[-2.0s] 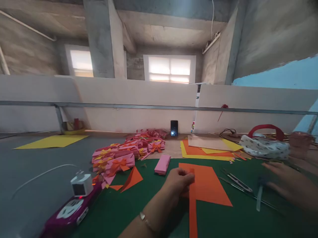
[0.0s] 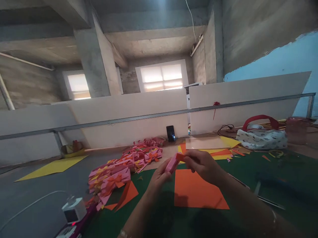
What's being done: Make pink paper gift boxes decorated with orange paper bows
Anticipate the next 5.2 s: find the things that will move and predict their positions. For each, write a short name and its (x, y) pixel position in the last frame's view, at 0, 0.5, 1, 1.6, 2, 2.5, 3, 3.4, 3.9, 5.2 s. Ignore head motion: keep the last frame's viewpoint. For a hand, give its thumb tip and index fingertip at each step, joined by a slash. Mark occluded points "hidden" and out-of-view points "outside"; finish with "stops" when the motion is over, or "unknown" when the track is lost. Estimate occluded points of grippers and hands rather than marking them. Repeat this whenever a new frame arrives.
pink paper box: (172, 165) (175, 171) (176, 169) (171, 175) (171, 178) (172, 178) (174, 180) stops
long orange paper strip: (183, 155) (188, 151) (192, 149) (191, 155) (187, 160) (187, 161) (201, 154) (212, 148) (214, 150) (214, 149)
left hand: (173, 171)/(176, 160) (175, 167)/(177, 162) (176, 166)/(179, 164) (169, 166)/(180, 178) (168, 167)/(180, 185) (168, 166)/(179, 189) (171, 168)/(180, 188) (169, 167)/(180, 185) (173, 167)/(180, 180) (176, 169)/(178, 181)
right hand: (185, 159)/(184, 165) (187, 155)/(187, 155) (188, 152)/(189, 151) (193, 152)/(190, 153) (189, 157)/(189, 160) (189, 157)/(188, 163) (190, 161)/(190, 166) (191, 165)/(190, 168) (191, 165)/(192, 170) (191, 171)/(192, 175)

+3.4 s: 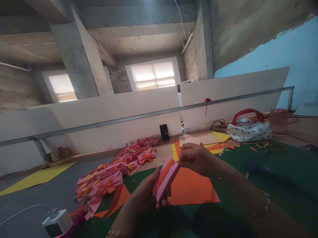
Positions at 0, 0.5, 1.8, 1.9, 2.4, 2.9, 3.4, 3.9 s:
pink paper box: (166, 179) (167, 180) (167, 181) (167, 181) (165, 182) (179, 223) (176, 219) (175, 216)
long orange paper strip: (201, 145) (204, 146) (204, 145) (204, 144) (202, 150) (228, 202) (227, 202) (184, 206)
left hand: (160, 166)/(172, 184) (164, 167)/(172, 179) (167, 169)/(170, 180) (166, 169)/(169, 181) (164, 168)/(168, 183) (178, 212)/(174, 209) (176, 233)/(182, 226) (170, 227)/(174, 217)
right hand: (181, 163)/(180, 166) (182, 163)/(182, 168) (183, 169)/(183, 173) (181, 169)/(182, 172) (181, 170)/(180, 173) (193, 223)/(191, 227) (191, 217)/(185, 223) (188, 209)/(182, 207)

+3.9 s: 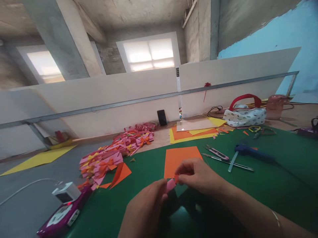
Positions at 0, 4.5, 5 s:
blue hot glue gun: (252, 152) (252, 164) (271, 155)
pink paper box: (169, 186) (158, 190) (158, 190)
long orange paper strip: (177, 178) hidden (197, 199)
right hand: (180, 181)/(175, 179) (250, 168)/(252, 172) (202, 216)/(199, 221)

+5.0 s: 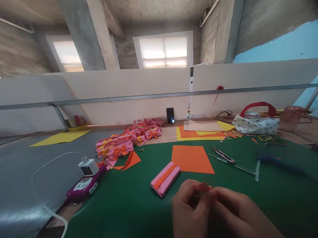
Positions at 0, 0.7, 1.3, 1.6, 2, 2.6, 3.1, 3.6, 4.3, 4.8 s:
pink paper box: (166, 178) (161, 192) (165, 203) (167, 204) (168, 206) (172, 210) (173, 208) (174, 209) (177, 210) (178, 208)
long orange paper strip: (203, 188) (211, 221) outside (198, 237) (198, 235) (197, 230) (199, 225) (197, 220) (198, 220) outside
left hand: (208, 192)/(210, 197) (176, 173)/(174, 166) (161, 177)/(156, 171) (162, 176)/(157, 172) (162, 177)/(158, 172) (167, 179)/(159, 173) (167, 181)/(158, 175) (168, 181)/(160, 175) (171, 183)/(162, 178) (171, 181)/(162, 178)
right hand: (208, 201)/(204, 207) (208, 214)/outside (196, 237)/outside (199, 236)/outside (200, 234)/outside (192, 221)/(197, 231) (194, 218)/(199, 234) (192, 211)/(199, 227) (195, 214)/(200, 223) (200, 219)/(197, 209)

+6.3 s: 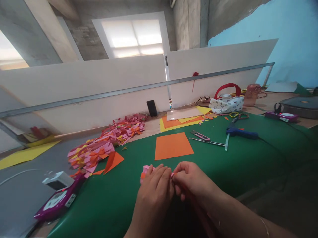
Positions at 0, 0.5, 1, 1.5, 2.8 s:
pink paper box: (155, 178) (155, 179) (152, 179) (155, 178) (165, 189)
long orange paper strip: (199, 210) (209, 211) (198, 211) (192, 208) (220, 173)
left hand: (168, 181)/(171, 172) (169, 187)/(172, 179) (168, 189)/(173, 184) (163, 194)/(170, 184) (167, 190)/(171, 176)
right hand: (173, 178)/(175, 177) (174, 184)/(171, 177) (175, 171)/(176, 180) (177, 188)/(171, 189) (179, 184)/(178, 186)

